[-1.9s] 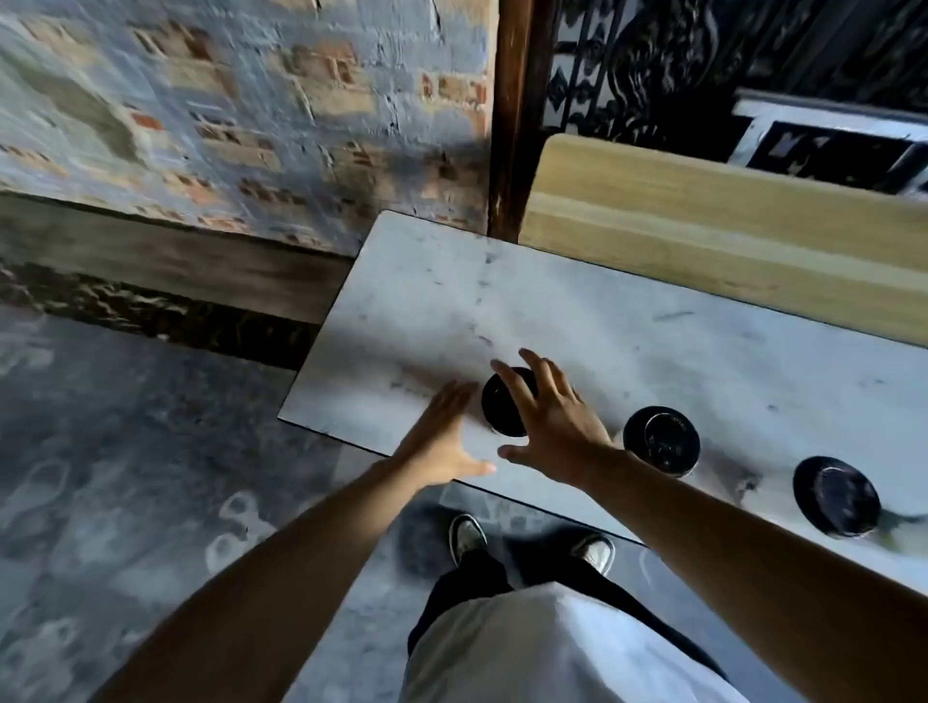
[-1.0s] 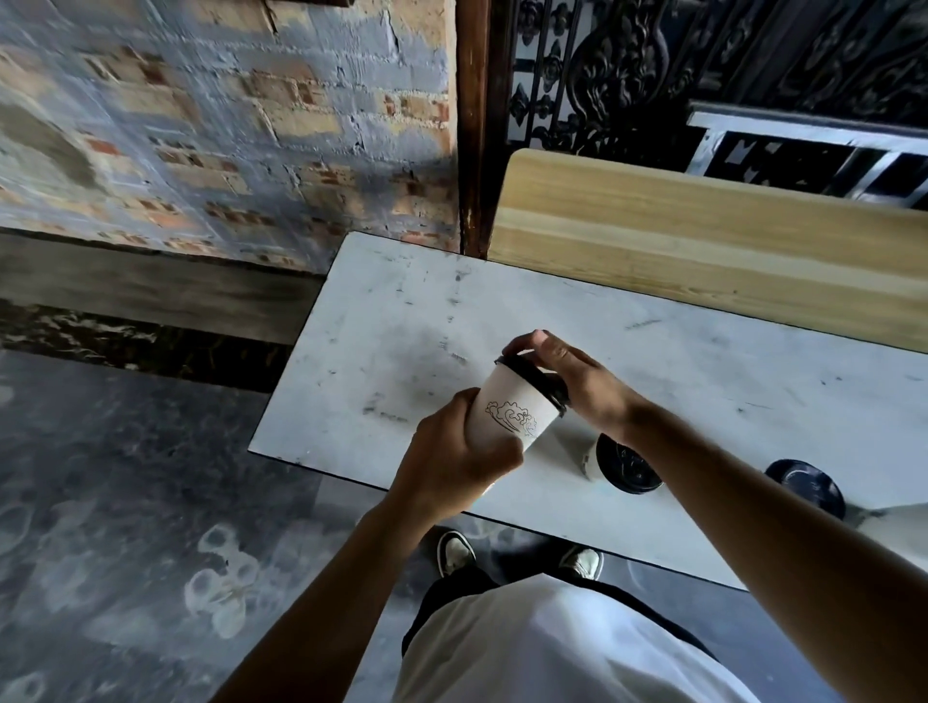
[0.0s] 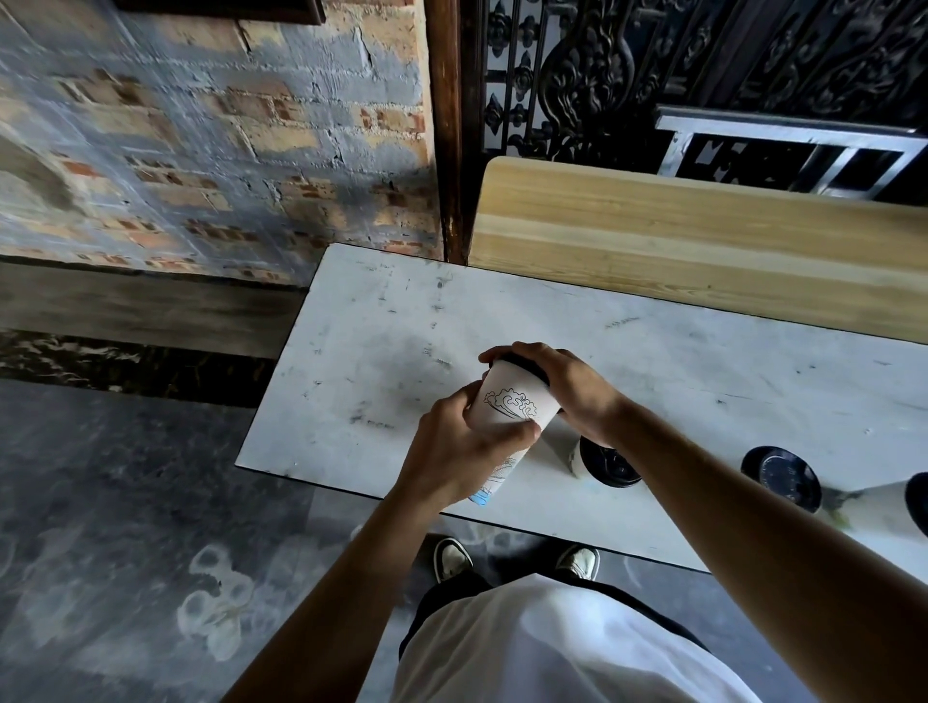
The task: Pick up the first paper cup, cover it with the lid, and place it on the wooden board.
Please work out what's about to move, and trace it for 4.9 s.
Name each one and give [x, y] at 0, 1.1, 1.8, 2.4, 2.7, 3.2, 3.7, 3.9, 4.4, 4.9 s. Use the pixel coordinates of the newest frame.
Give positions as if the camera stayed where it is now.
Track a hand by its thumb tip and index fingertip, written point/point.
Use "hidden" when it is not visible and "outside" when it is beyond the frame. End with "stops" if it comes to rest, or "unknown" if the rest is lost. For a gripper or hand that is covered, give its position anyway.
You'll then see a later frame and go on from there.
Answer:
white paper cup with black lid: [508, 417] [498, 420] [492, 413] [492, 412] [493, 405] [486, 403] [464, 360] [475, 298] [508, 194] [496, 195]
left hand: [530, 424]/[509, 410] [463, 395]/[454, 368] [466, 391]/[459, 370] [445, 404]/[463, 389] [463, 402]/[458, 388] [440, 409]/[449, 373] [454, 390]/[442, 349] [469, 339]/[455, 296] [493, 230]/[485, 199] [484, 229]/[474, 198]
right hand: [519, 345]/[484, 361] [525, 396]/[503, 371] [534, 388]/[518, 351] [532, 390]/[510, 350] [517, 384]/[504, 361] [519, 413]/[492, 374] [488, 368]/[475, 380] [489, 344]/[491, 300] [510, 235]/[518, 211] [497, 229]/[502, 211]

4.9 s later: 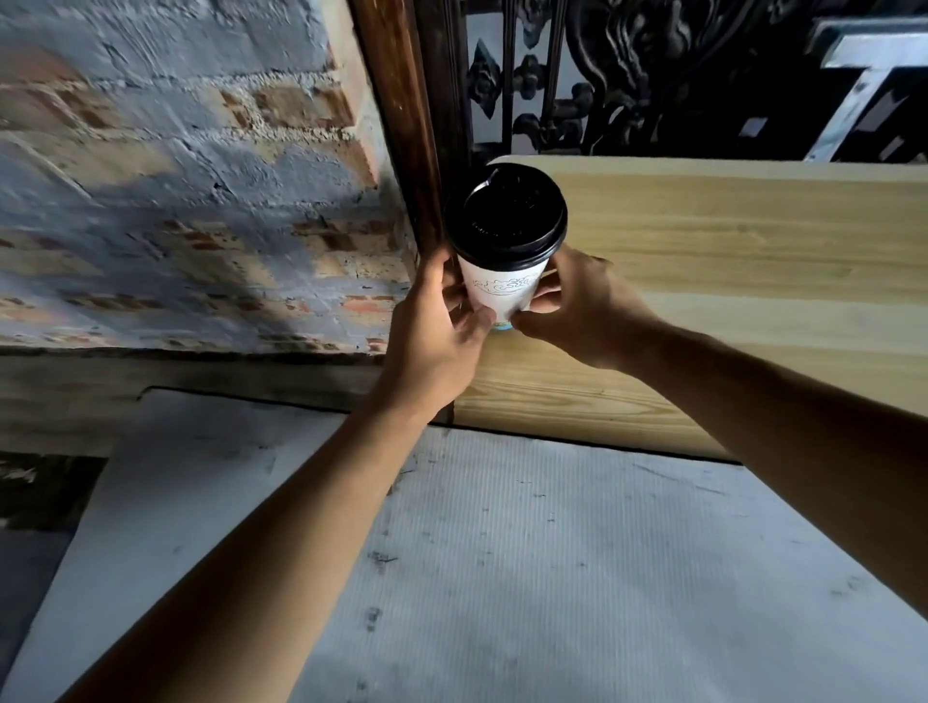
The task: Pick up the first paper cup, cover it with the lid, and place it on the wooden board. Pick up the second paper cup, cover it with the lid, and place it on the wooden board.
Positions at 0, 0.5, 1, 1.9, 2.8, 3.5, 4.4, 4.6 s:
left hand: [483, 319]/[455, 254] [512, 375]/[421, 295] outside unknown
right hand: [512, 317]/[519, 275] [556, 373]/[589, 268] outside unknown

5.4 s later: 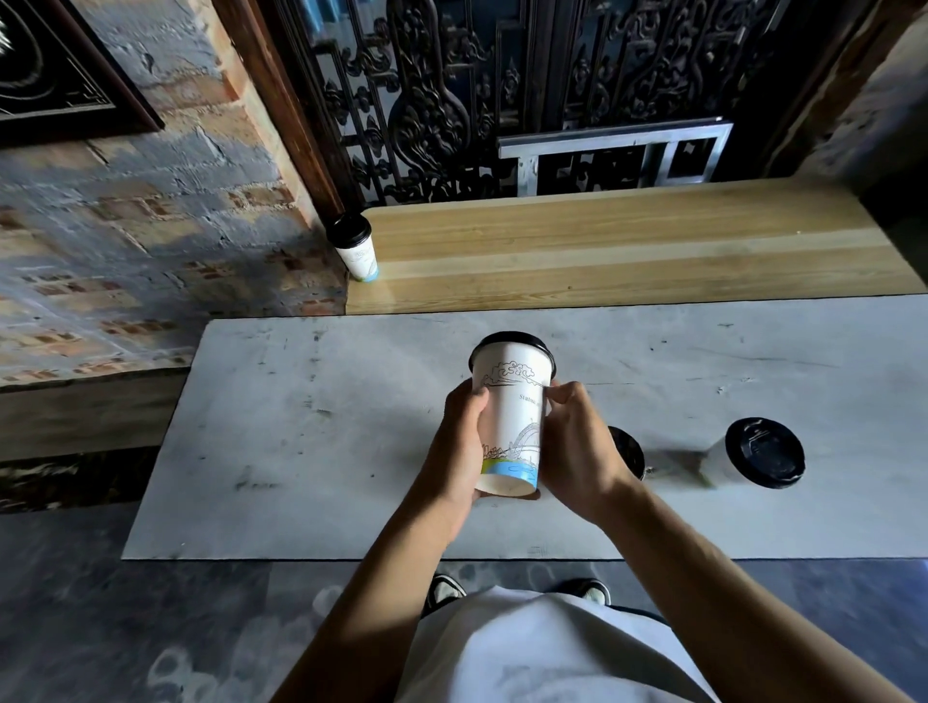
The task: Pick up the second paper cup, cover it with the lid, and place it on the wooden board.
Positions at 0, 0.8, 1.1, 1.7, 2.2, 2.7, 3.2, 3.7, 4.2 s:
white paper cup with black lid: [510, 413] [522, 406] [514, 406] [517, 405] [517, 406] [520, 399] [517, 403] [517, 399] [495, 396]
left hand: [482, 387]/[505, 389] [490, 407]/[504, 368] [465, 413]/[501, 390] [487, 411]/[491, 379] [482, 412]/[493, 408] [473, 430]/[486, 377] [478, 436]/[494, 407] [480, 430]/[484, 387] [461, 425]/[473, 395]
right hand: [539, 393]/[482, 392] [548, 385]/[508, 379] [554, 392]/[537, 359] [559, 394]/[535, 367] [547, 411]/[539, 374] [533, 414]/[529, 357] [547, 383]/[541, 337] [546, 393]/[537, 353] [523, 399]/[505, 373]

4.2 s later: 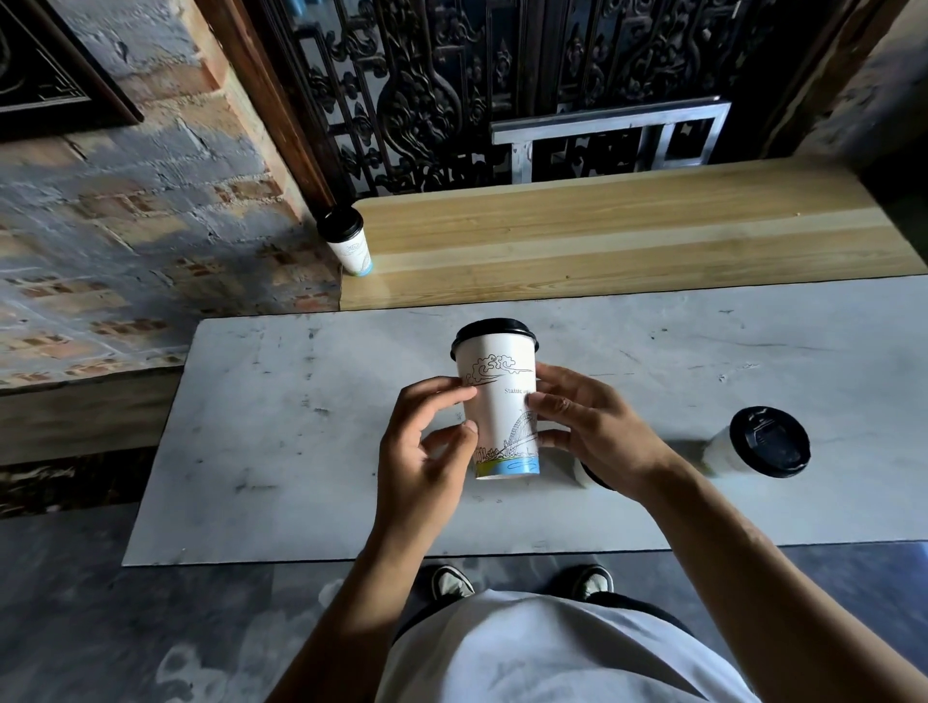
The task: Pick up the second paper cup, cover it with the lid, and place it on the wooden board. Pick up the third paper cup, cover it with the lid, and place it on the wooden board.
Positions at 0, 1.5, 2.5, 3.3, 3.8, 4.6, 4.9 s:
white paper cup with black lid: [499, 397] [446, 228] stops
white paper cup with black lid: [592, 475] [592, 475] [592, 475] [592, 475] [599, 448] [601, 390] [592, 400]
left hand: [464, 427]/[475, 395] [437, 256]/[434, 235] [435, 288]/[418, 261] [577, 494]/[567, 431] [627, 476]/[592, 440] [624, 432]/[581, 386] [616, 446]/[571, 402]
right hand: [527, 398]/[507, 371] [455, 254]/[461, 226] [469, 281]/[478, 254] [605, 457]/[600, 415] [632, 418]/[611, 399] [630, 318]/[582, 325] [618, 327]/[571, 334]

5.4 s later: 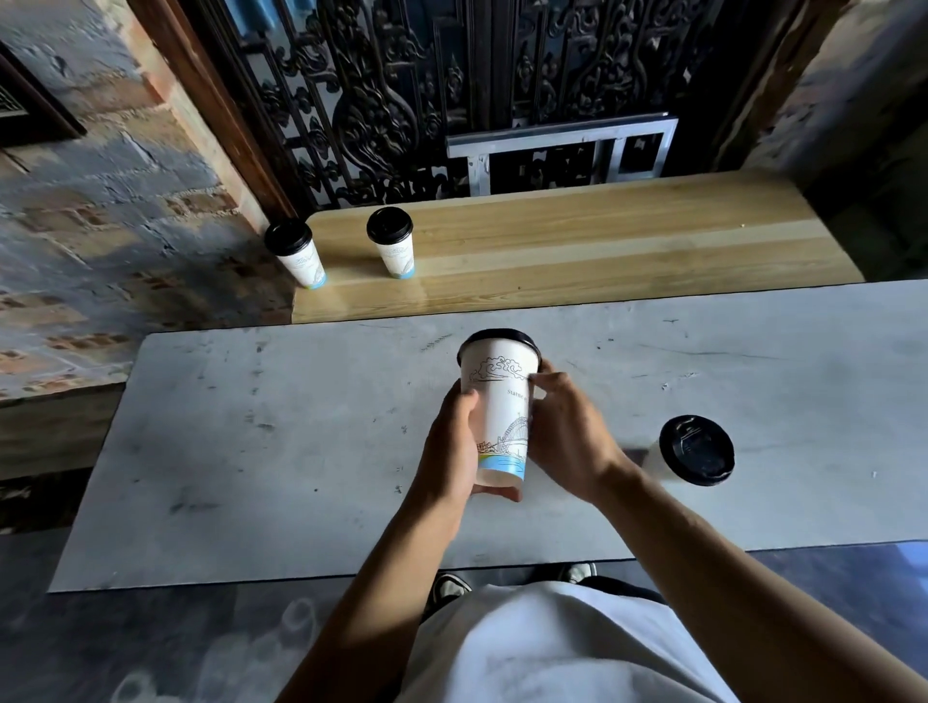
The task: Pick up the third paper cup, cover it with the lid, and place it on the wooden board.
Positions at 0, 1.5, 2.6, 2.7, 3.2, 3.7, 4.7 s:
white paper cup with black lid: [500, 406] [515, 407] [519, 411] [523, 413] [532, 414] [517, 408] [492, 396]
left hand: [473, 392]/[499, 394] [484, 404]/[485, 385] [478, 414]/[476, 383] [477, 423]/[488, 383] [490, 404]/[489, 401] [471, 424]/[482, 392] [458, 413]/[459, 396]
right hand: [530, 378]/[502, 362] [544, 394]/[521, 368] [545, 397]/[533, 358] [543, 397]/[529, 361] [557, 374]/[543, 336] [540, 395]/[537, 354] [519, 401]/[525, 363]

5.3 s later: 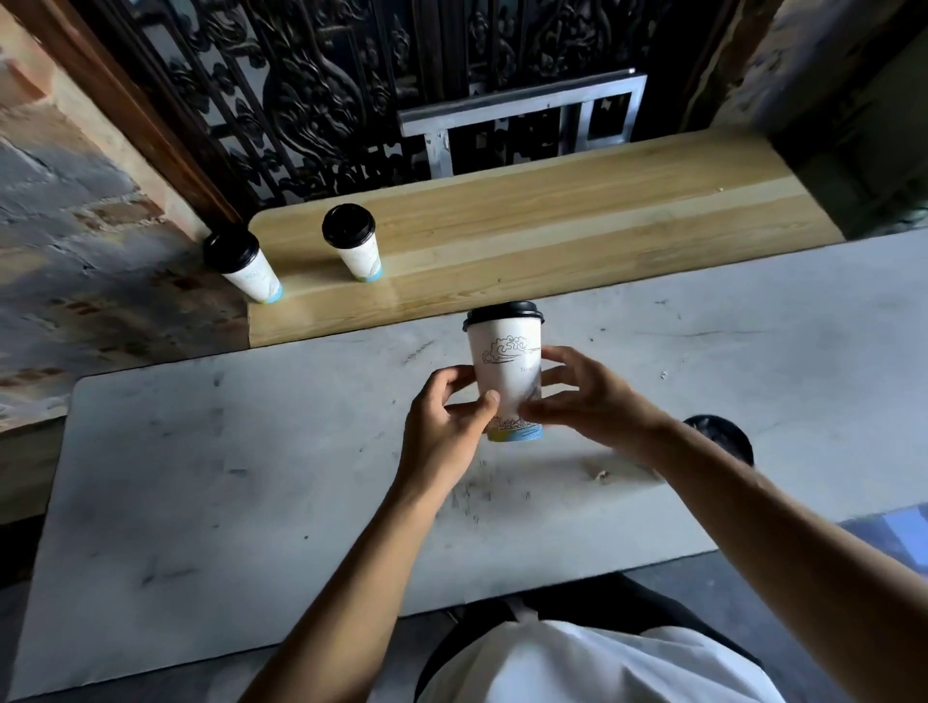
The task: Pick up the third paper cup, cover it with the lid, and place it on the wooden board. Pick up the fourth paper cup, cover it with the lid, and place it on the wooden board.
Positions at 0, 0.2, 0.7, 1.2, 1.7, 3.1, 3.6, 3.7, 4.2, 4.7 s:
white paper cup with black lid: [508, 370] [499, 297] [473, 214] [468, 221] [476, 222] stops
white paper cup with black lid: [710, 446] [710, 446] hidden hidden hidden [756, 423] [766, 422] [760, 420] [768, 406] [774, 401]
left hand: [498, 384]/[483, 366] [501, 314]/[475, 296] [463, 253]/[448, 224] [462, 266]/[444, 235] [482, 296]/[450, 261] [776, 453]/[715, 417] [822, 435]/[728, 414] [814, 424]/[738, 420] [788, 387]/[784, 408] [803, 384]/[788, 409]
right hand: [522, 406]/[518, 365] [515, 332]/[505, 303] [479, 248]/[478, 217] [478, 256]/[477, 226] [508, 280]/[518, 241] [789, 388]/[744, 376] [747, 326]/[697, 343] [744, 314]/[685, 342] [751, 304]/[698, 325] [747, 304]/[705, 324]

